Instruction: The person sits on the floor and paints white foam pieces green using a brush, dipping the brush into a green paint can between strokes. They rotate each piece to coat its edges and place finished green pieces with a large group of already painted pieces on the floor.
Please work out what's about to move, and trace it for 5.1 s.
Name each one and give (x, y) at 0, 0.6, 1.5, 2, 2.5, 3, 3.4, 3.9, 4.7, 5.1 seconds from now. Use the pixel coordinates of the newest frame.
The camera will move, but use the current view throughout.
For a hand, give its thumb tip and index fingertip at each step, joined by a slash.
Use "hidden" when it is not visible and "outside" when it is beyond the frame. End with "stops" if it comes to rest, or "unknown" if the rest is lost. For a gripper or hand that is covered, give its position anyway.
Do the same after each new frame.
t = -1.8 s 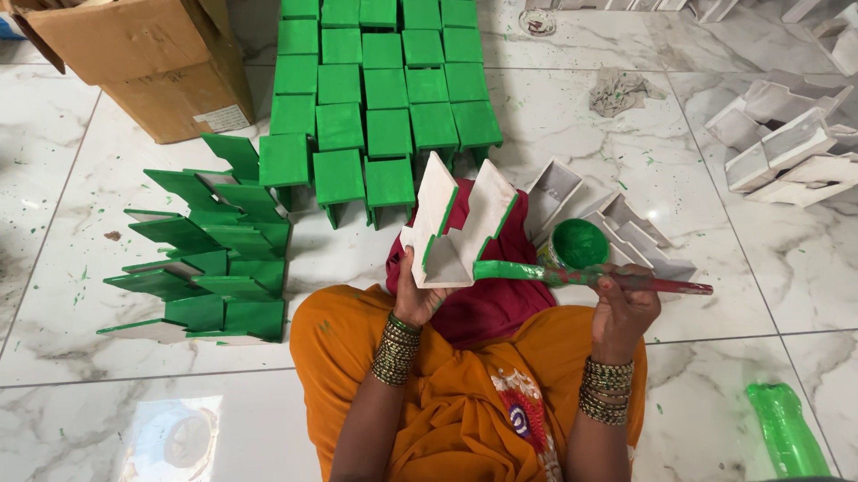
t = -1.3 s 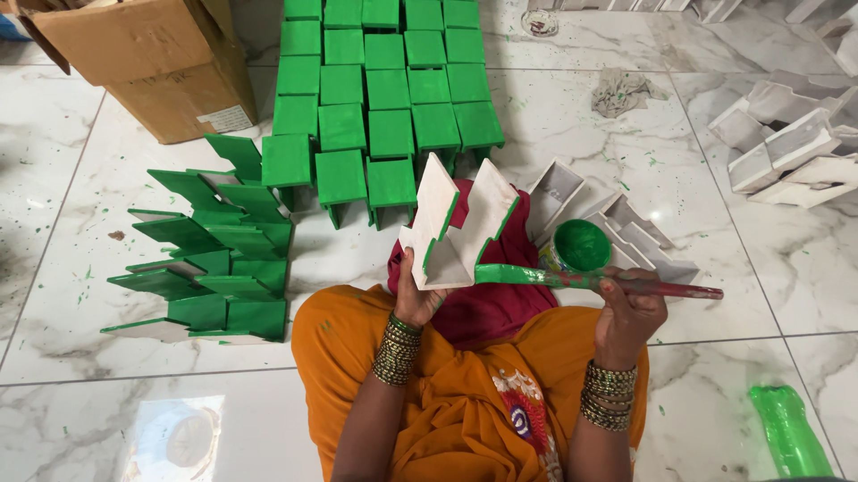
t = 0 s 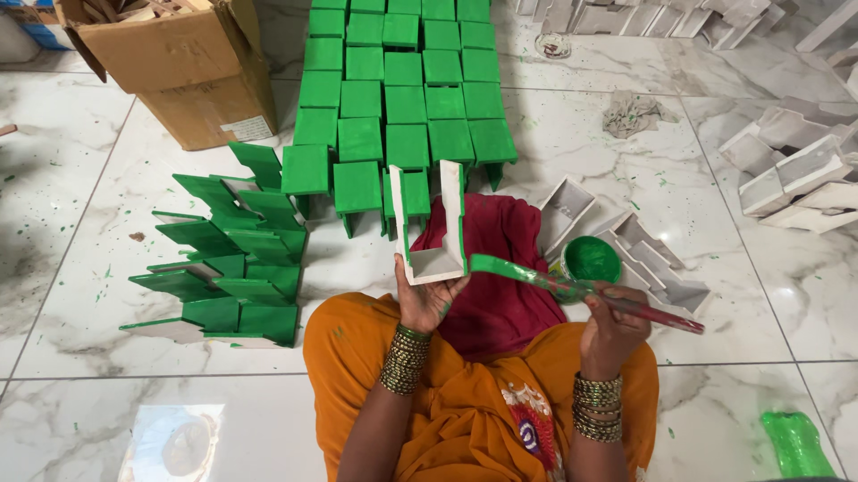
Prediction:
white U-shaped foam piece with green edges: (432, 249) (432, 249) (411, 228) (419, 231) (426, 233) (430, 230) (438, 231) (439, 229) (438, 229) (398, 222)
red-handled paintbrush: (583, 292) (592, 295) (580, 324) (549, 345) (551, 345) (550, 362) (547, 371) (549, 376) (550, 368) (559, 364)
left hand: (394, 257)/(441, 249) (394, 257)/(440, 247) (392, 270)/(416, 243) (406, 273)/(423, 247) (410, 273)/(427, 247) (426, 278)/(431, 253) (430, 278)/(430, 257) (431, 274)/(436, 260) (430, 277)/(427, 251) (402, 271)/(411, 244)
right hand: (590, 294)/(613, 291) (598, 298)/(622, 297) (572, 329)/(593, 316) (530, 346)/(550, 334) (535, 347)/(552, 337) (532, 356)/(555, 350) (524, 360)/(542, 351) (526, 366)/(545, 357) (527, 357)/(545, 351) (539, 356)/(562, 351)

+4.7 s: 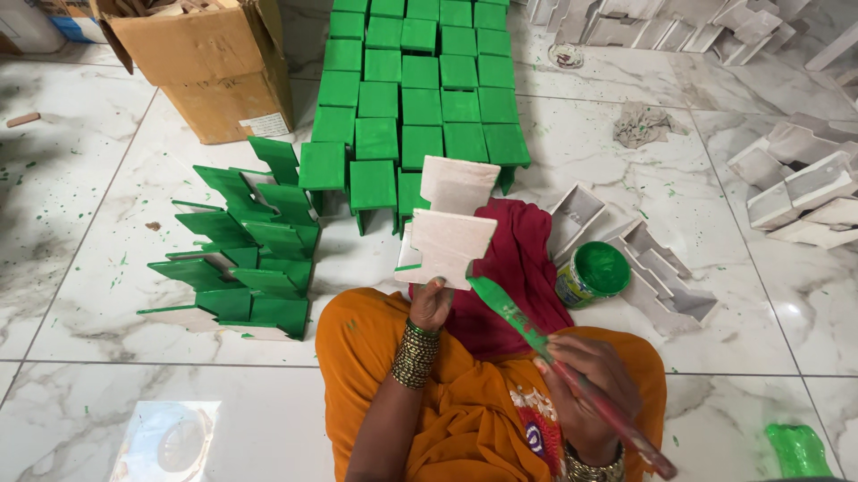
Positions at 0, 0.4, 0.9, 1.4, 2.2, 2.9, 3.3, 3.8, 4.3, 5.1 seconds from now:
white U-shaped foam piece with green edges: (449, 230) (410, 222) (407, 223) (404, 224) (402, 224) (407, 231) stops
red-handled paintbrush: (563, 368) (572, 365) (532, 373) (544, 370) (553, 363) (546, 331) (545, 337) (553, 330) (530, 349) (549, 310)
left hand: (440, 278)/(438, 252) (413, 270)/(422, 245) (412, 270)/(427, 248) (410, 274)/(421, 244) (404, 273)/(414, 239) (401, 277)/(420, 243) stops
right hand: (541, 357)/(559, 351) (551, 357)/(575, 352) (514, 369)/(538, 363) (531, 365)/(551, 359) (539, 361)/(561, 352) (542, 334)/(555, 325) (534, 336)/(552, 331) (541, 328)/(556, 322) (514, 354)/(529, 342) (566, 310)/(571, 304)

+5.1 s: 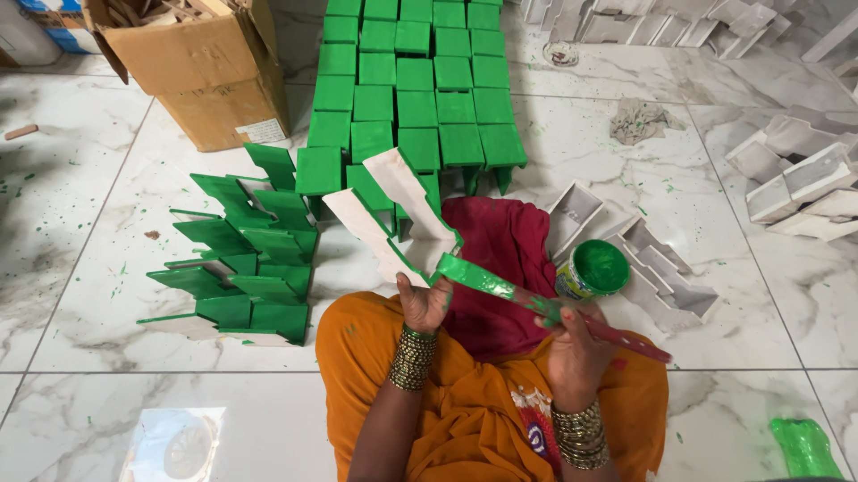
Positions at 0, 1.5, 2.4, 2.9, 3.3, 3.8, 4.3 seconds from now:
red-handled paintbrush: (550, 309) (533, 337) (498, 335) (488, 339) (493, 338) (496, 334) (543, 314)
left hand: (399, 277)/(422, 244) (393, 273)/(413, 236) (381, 272)/(411, 239) (387, 271)/(411, 237) stops
right hand: (567, 309)/(571, 303) (516, 336)/(537, 326) (487, 342)/(503, 334) (475, 346)/(492, 339) (483, 341)/(499, 337) (485, 343)/(500, 332) (547, 317)/(554, 308)

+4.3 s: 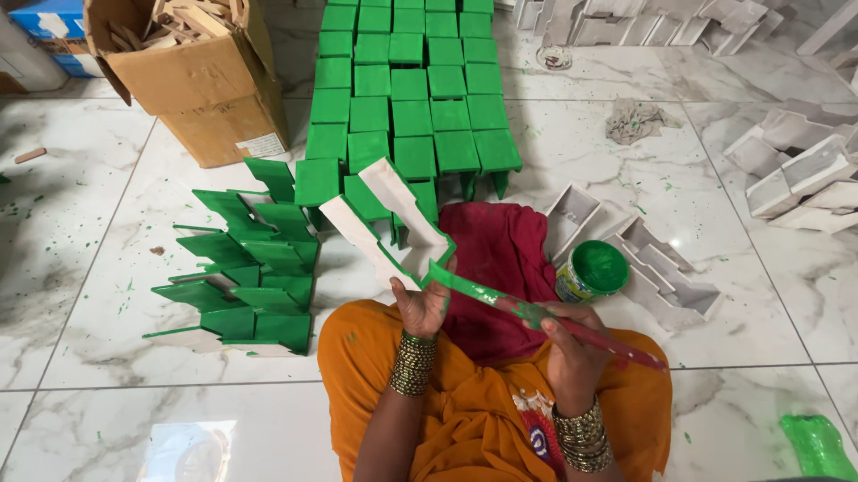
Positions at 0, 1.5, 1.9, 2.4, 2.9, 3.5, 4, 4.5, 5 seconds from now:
white U-shaped foam piece with green edges: (402, 236) (444, 262) (437, 275) (416, 285) (405, 301) (404, 306) (429, 278) (452, 256) (456, 245)
red-handled paintbrush: (544, 317) (720, 342) (673, 326) (625, 302) (607, 314) (607, 321) (668, 332) (669, 322) (682, 314)
left hand: (393, 280)/(417, 246) (449, 298)/(440, 277) (446, 308)/(415, 268) (431, 321)/(404, 289) (422, 339)/(398, 311) (423, 344)/(404, 324) (442, 309)/(415, 284) (464, 286)/(420, 255) (471, 275)/(421, 244)
right hand: (549, 320)/(556, 311) (698, 324)/(721, 331) (647, 311)/(667, 309) (611, 298)/(625, 297) (595, 308)/(607, 308) (595, 317)/(607, 319) (664, 327)/(679, 331) (670, 312)/(676, 319) (676, 301)/(687, 302)

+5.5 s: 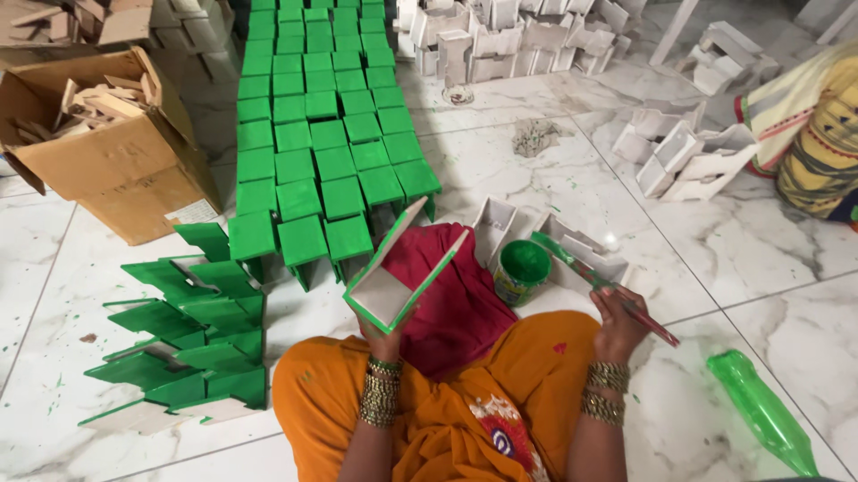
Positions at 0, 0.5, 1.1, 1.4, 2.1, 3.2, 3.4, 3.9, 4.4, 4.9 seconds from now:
white U-shaped foam piece with green edges: (394, 281) (402, 301) (408, 308) (407, 308) (409, 309) stops
red-handled paintbrush: (603, 287) (564, 313) (544, 324) (556, 323) (566, 320) (571, 319) (585, 323) (578, 312) (565, 308) (582, 313)
left hand: (414, 305)/(371, 283) (405, 318)/(372, 295) (412, 314)/(377, 289) (416, 313)/(379, 287) (410, 327)/(374, 301) (415, 330)/(378, 301) (415, 330)/(378, 301) (416, 329)/(378, 298) (416, 328)/(377, 296) (416, 323)/(375, 292)
right hand: (608, 289)/(619, 287) (565, 338)/(593, 327) (549, 349)/(575, 337) (559, 346)/(583, 337) (571, 345)/(594, 336) (573, 339)/(593, 330) (582, 339)/(607, 331) (577, 328)/(601, 323) (563, 324)/(585, 316) (577, 326)/(598, 320)

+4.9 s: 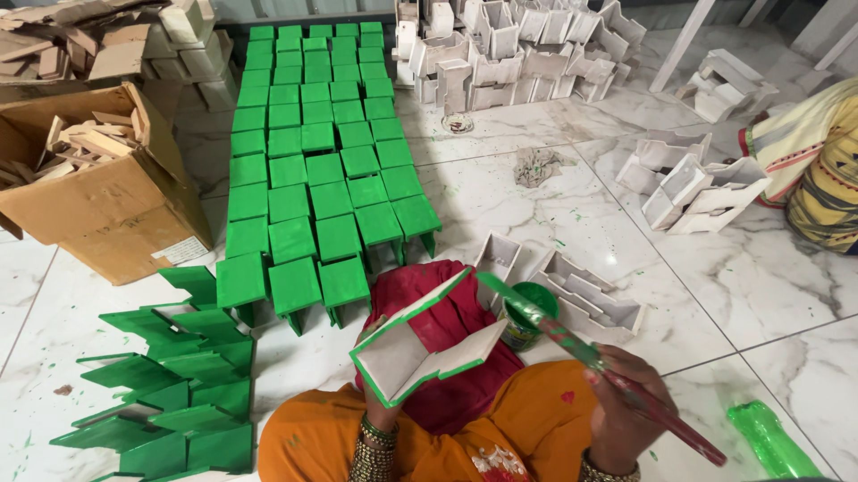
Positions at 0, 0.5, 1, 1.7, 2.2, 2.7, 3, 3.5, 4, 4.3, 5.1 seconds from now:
white U-shaped foam piece with green edges: (416, 348) (396, 335) (392, 337) (390, 338) (390, 341) (397, 344) (395, 342) (398, 342) (387, 335) (370, 310) (387, 328)
red-handled paintbrush: (594, 360) (620, 355) (614, 380) (628, 388) (622, 378) (612, 372) (620, 372) (602, 362) (612, 358) (608, 368) (439, 392)
left hand: (417, 363)/(373, 329) (415, 357)/(357, 331) (412, 357)/(353, 332) (404, 359)/(354, 334) (407, 360)/(355, 332) (410, 358)/(356, 329) (411, 358)/(356, 327) (414, 358)/(355, 326) (397, 366)/(363, 332) (341, 355)/(365, 327) (342, 350)/(373, 323)
right hand: (589, 374)/(611, 369) (634, 379)/(647, 363) (620, 385)/(638, 380) (632, 393)/(646, 384) (628, 387)/(643, 378) (612, 374)/(629, 369) (620, 371)/(635, 366) (597, 360)/(613, 354) (607, 360)/(626, 352) (626, 401)/(653, 394) (455, 422)/(462, 407)

